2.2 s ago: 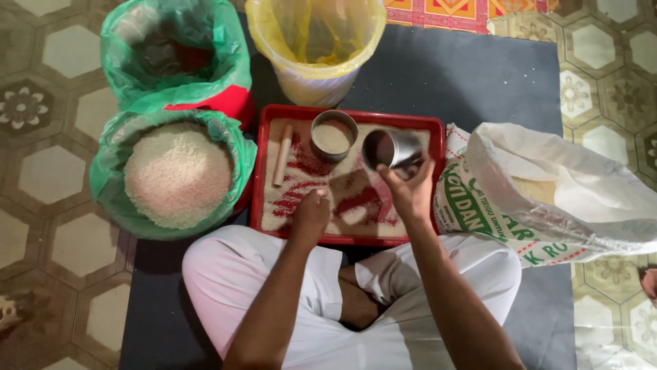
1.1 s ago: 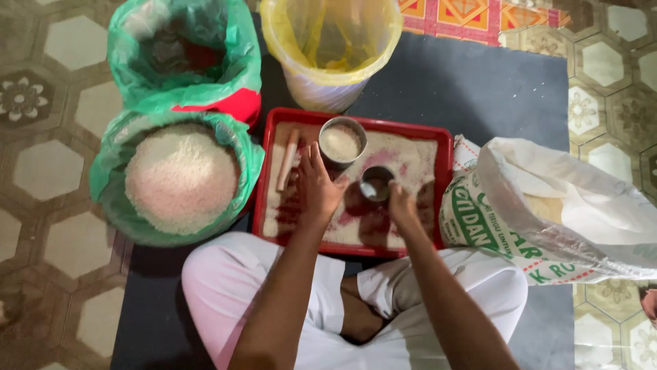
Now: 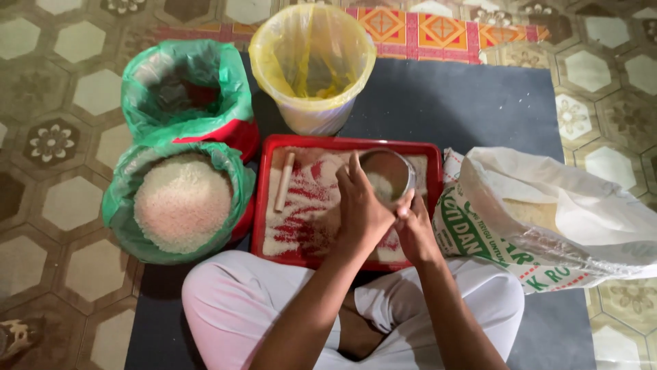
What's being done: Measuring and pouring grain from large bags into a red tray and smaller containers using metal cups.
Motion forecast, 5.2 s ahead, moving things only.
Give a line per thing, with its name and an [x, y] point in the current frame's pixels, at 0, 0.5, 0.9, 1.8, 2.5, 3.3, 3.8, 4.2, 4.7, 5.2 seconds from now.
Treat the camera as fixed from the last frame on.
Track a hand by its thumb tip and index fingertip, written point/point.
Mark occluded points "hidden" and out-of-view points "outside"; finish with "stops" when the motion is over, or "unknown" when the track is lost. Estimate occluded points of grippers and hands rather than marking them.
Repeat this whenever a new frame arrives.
large steel cup: [386, 178] [401, 202] [420, 184] [423, 175] [419, 171] [425, 165] [429, 163] [432, 161] [435, 158] [437, 157]
cream plastic leveling tube: [284, 182] [284, 182] [283, 176] [295, 202] stops
left hand: [408, 202]/[356, 149] [394, 232]/[371, 174] [287, 203]/[275, 196] [284, 209]/[275, 214] [290, 197]/[280, 194] stops
right hand: [397, 204]/[402, 183] [401, 220]/[421, 194] [403, 216]/[451, 193] [392, 210]/[461, 184] [388, 208]/[456, 178] [388, 206]/[466, 172] [389, 205]/[472, 172] [390, 204]/[478, 172] [394, 201]/[484, 172] [392, 200]/[487, 170]

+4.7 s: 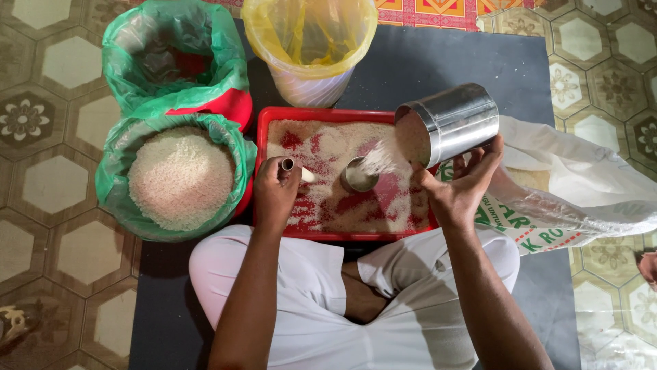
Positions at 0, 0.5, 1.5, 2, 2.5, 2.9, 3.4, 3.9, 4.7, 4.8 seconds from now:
large steel cup: [448, 124] [451, 123] [453, 119] [455, 117] [457, 115] [458, 116] [459, 114] stops
right hand: [407, 169]/[497, 137] [406, 167]/[501, 134] [407, 162]/[506, 126] [410, 161]/[511, 126] [411, 159]/[512, 124] [410, 159]/[513, 122] [411, 159]/[515, 122] [413, 158]/[517, 120] [412, 160]/[521, 118] [412, 160]/[523, 118]

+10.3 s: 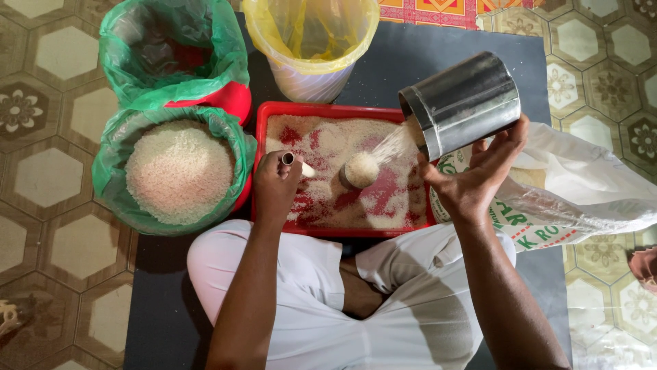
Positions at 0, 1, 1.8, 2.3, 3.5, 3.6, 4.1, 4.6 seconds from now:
large steel cup: [460, 105] [454, 107] [426, 120] [416, 161] [430, 153] stops
cream plastic leveling tube: [298, 164] [302, 152] [305, 144] [323, 158] [366, 187] [366, 185] [338, 173] [342, 169]
left hand: [300, 161]/[290, 158] [282, 156]/[277, 154] [292, 166]/[293, 159] [326, 182]/[319, 164] [367, 213]/[362, 189] [365, 212]/[360, 188] [340, 203]/[332, 178] [347, 197]/[339, 173]
right hand: [411, 159]/[528, 116] [403, 165]/[512, 114] [402, 162]/[483, 121] [403, 184]/[440, 163] [435, 167]/[436, 160] stops

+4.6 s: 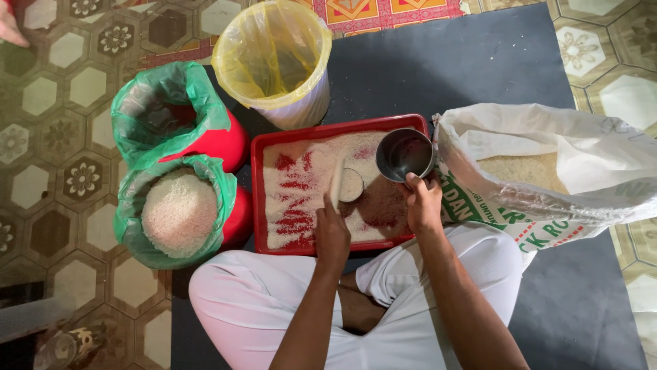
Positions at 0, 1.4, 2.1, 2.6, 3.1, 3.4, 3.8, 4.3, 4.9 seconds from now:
small steel cup: [349, 187] [333, 189] [211, 181] [179, 188] [167, 194] [161, 195] [160, 199] [156, 200] [150, 200]
cream plastic leveling tube: [336, 185] [351, 215] stops
left hand: [337, 214]/[326, 191] [352, 198]/[317, 180] [219, 170]/[189, 176] [156, 181]/[166, 186] [136, 187]/[159, 193] [128, 192]/[155, 196] [120, 195]/[153, 197] [113, 201]/[152, 200] [105, 206]/[151, 202]

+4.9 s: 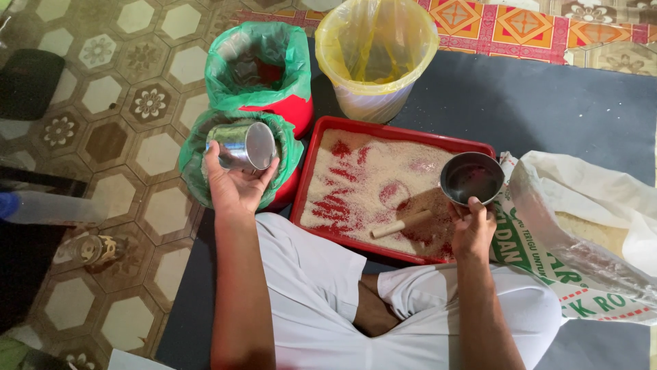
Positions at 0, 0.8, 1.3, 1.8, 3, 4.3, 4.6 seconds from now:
large steel cup: [471, 181] [471, 182] [475, 182] [461, 169] [481, 181] stops
small steel cup: [241, 146] [235, 147] [234, 145] [356, 192] [380, 206] stops
green-lined red bucket of rice: [224, 166] [224, 166] [224, 166] [224, 166] [224, 166] [486, 41] outside
left hand: [208, 137]/[238, 148] [202, 141]/[237, 143] [205, 142]/[245, 140] [370, 176]/[354, 179] [195, 169]/[194, 177] [351, 115]/[367, 84] [623, 31]/[613, 26]
right hand: [473, 195]/[485, 189] [475, 196]/[481, 189] [483, 196]/[473, 189] [480, 170]/[464, 180] [296, 174]/[303, 159] [625, 55]/[630, 23] outside

